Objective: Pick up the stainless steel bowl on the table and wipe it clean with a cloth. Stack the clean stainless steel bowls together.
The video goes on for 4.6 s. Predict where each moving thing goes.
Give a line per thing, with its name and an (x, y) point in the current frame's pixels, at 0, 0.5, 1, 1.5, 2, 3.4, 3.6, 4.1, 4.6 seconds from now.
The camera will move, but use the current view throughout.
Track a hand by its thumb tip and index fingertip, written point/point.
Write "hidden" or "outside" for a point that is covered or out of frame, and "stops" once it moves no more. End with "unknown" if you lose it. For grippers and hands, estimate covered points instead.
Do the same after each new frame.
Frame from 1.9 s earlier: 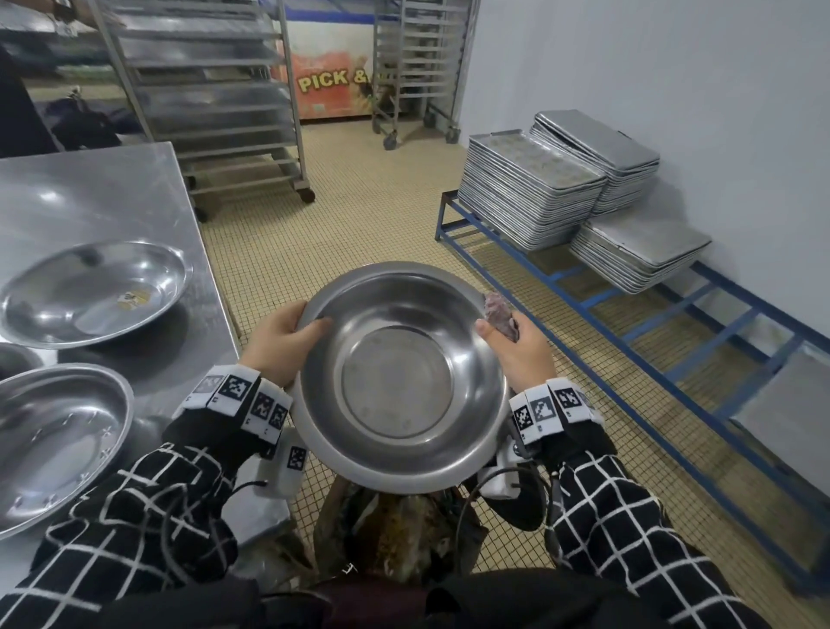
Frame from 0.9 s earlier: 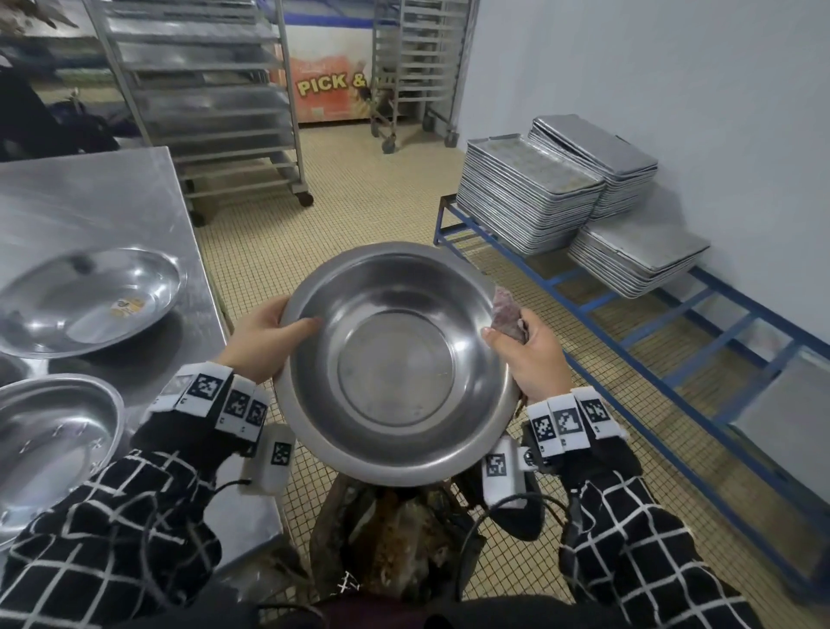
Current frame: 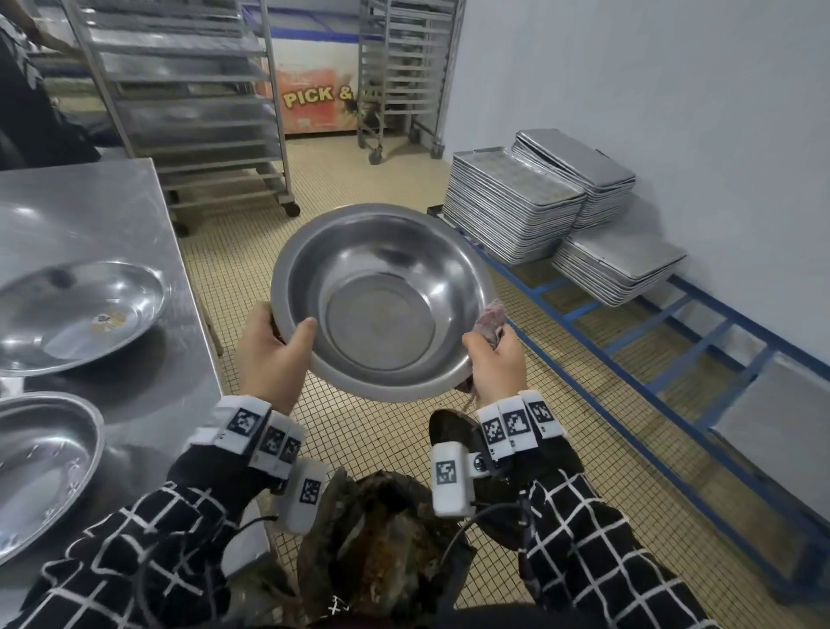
large steel bowl: (384, 302) (394, 304) (410, 319) (403, 296) (425, 292) outside outside outside outside
pinkish-grey cloth: (490, 322) (492, 340) (519, 332) (497, 334) (510, 332) outside outside outside outside
left hand: (307, 314)/(301, 315) (315, 311)/(312, 319) (331, 322)/(320, 319) (331, 323)/(330, 323) (365, 342)/(362, 337) outside outside outside outside
right hand: (466, 338)/(471, 332) (467, 343)/(475, 339) (491, 348)/(497, 330) (474, 336)/(482, 328) (487, 341)/(492, 331) outside outside outside outside

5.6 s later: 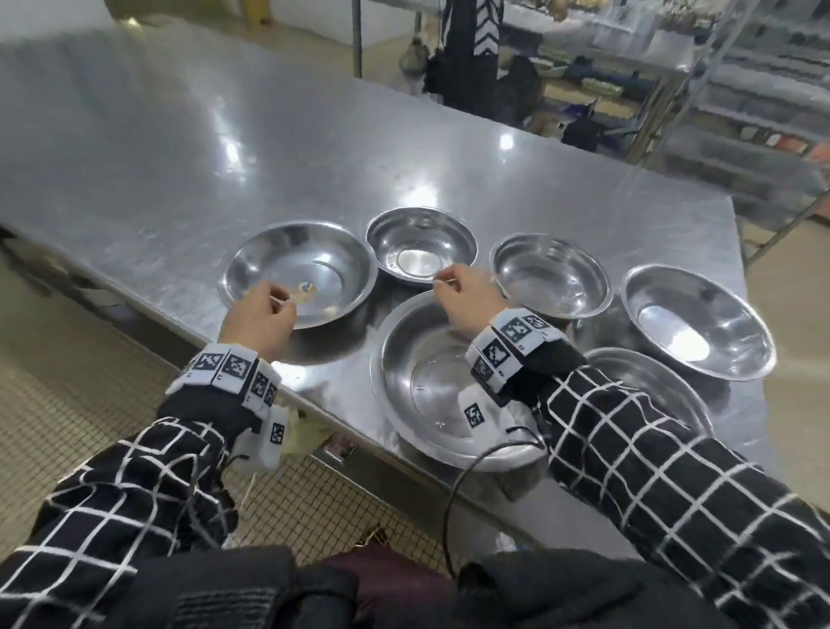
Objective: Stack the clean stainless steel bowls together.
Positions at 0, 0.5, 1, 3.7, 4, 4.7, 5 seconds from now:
wide steel bowl with sticker: (298, 272) (306, 277) (321, 250) hidden hidden hidden (472, 373)
wide steel bowl with sticker: (696, 320) (696, 320) (696, 320) (696, 320) (683, 324) (692, 296) (617, 295)
left hand: (282, 299)/(279, 297) (239, 304)/(221, 296) (252, 276)/(245, 277) (641, 315)/(623, 323) (643, 312)/(626, 312) (636, 262)/(628, 277) (544, 259)/(531, 278)

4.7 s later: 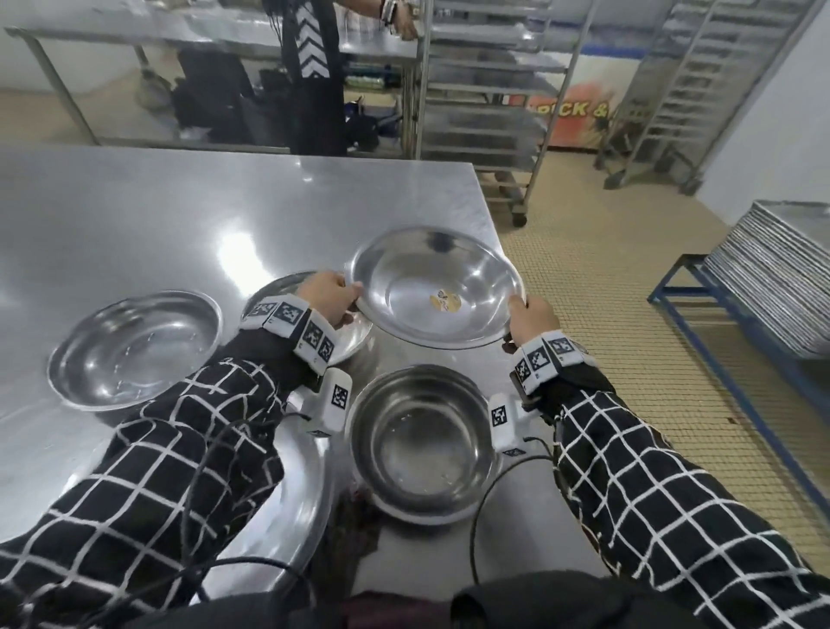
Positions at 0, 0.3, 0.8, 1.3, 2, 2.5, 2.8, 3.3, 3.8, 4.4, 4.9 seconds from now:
wide steel bowl with sticker: (436, 287) (355, 326) (223, 453) (221, 490) (224, 484) (224, 484) (224, 484) (224, 484) (224, 484) hidden hidden
small steel bowl: (305, 318) (305, 318) (305, 318) (305, 318) (305, 318) (305, 318) (311, 319) (318, 296) (271, 312) (218, 446) (223, 464)
left hand: (361, 284)/(363, 300) (237, 334)/(231, 364) (46, 506)/(30, 549) (52, 549)/(25, 597) (157, 387)/(150, 409) unknown
right hand: (513, 292)/(510, 308) (441, 343)/(436, 357) (304, 459)/(317, 484) (308, 492)/(333, 525) (371, 350)/(372, 359) unknown

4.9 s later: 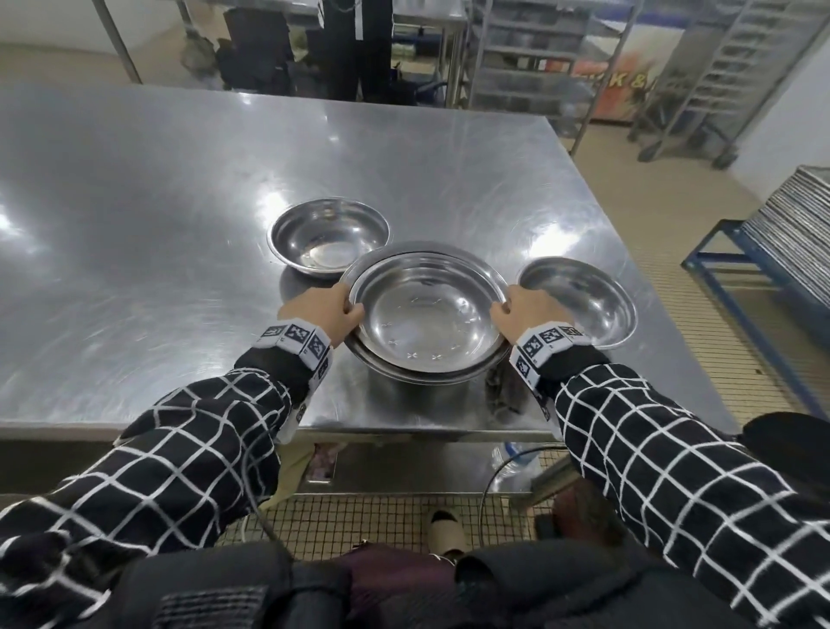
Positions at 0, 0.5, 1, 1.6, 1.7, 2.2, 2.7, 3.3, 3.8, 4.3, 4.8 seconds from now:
small steel bowl: (328, 236) (328, 236) (332, 234) (334, 234) (334, 221) (362, 179) (418, 273) (431, 306) (419, 307) stops
small steel bowl: (580, 302) (580, 302) (580, 302) (580, 302) (580, 302) (580, 302) (580, 302) (580, 302) (580, 302) (599, 302) (619, 294)
left hand: (359, 301)/(343, 310) (315, 260)/(309, 281) (287, 253)/(276, 276) (292, 245)/(289, 251) (293, 232)/(290, 236) (313, 190)/(303, 193) (348, 273)/(333, 271) (374, 294)/(358, 288) (556, 325)/(541, 335) (585, 321)/(540, 342) (586, 318)/(581, 331)
right hand: (498, 300)/(508, 310) (457, 226)/(458, 233) (396, 205)/(403, 212) (380, 216)/(390, 218) (383, 207)/(389, 209) (426, 164)/(431, 171) (490, 263)/(498, 273) (513, 293)/(519, 312) (669, 329)/(653, 346) (646, 318)/(635, 338) (651, 311)/(643, 325)

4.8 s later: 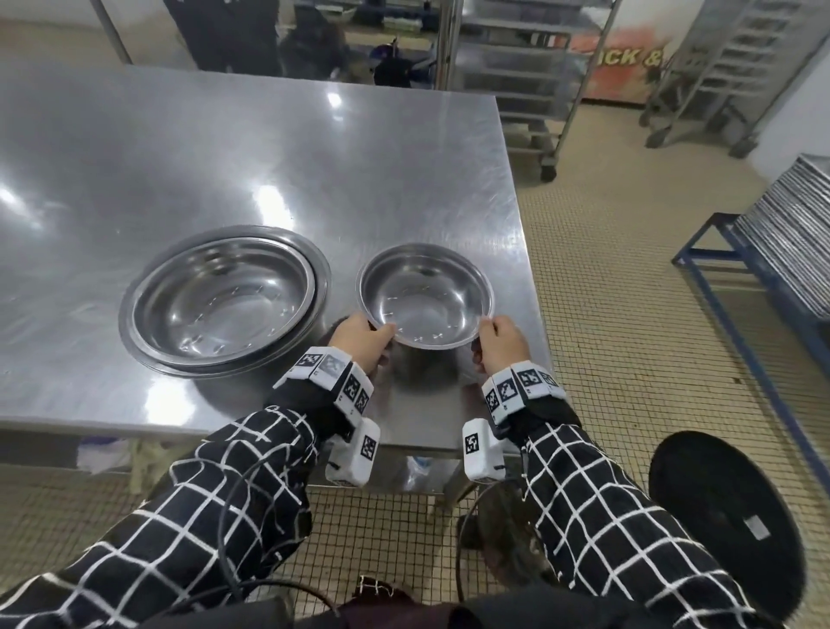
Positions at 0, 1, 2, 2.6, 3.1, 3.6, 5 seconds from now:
large steel bowl: (224, 302) (224, 302) (215, 312) (164, 458) (171, 594) (244, 583) (336, 471)
small steel bowl: (425, 296) (201, 284) (215, 305) (163, 448) (168, 585) (243, 575) (336, 465)
left hand: (397, 320)/(387, 334) (132, 295)/(115, 318) (151, 324)/(134, 311) (65, 491)/(34, 471) outside/(16, 628) (178, 612)/(149, 595) (316, 495)/(301, 457)
right hand: (484, 315)/(475, 330) (274, 297)/(276, 320) (246, 330)/(315, 315) (241, 481)/(300, 445) (262, 613)/(332, 549) (312, 586)/(351, 548) (346, 497)/(360, 470)

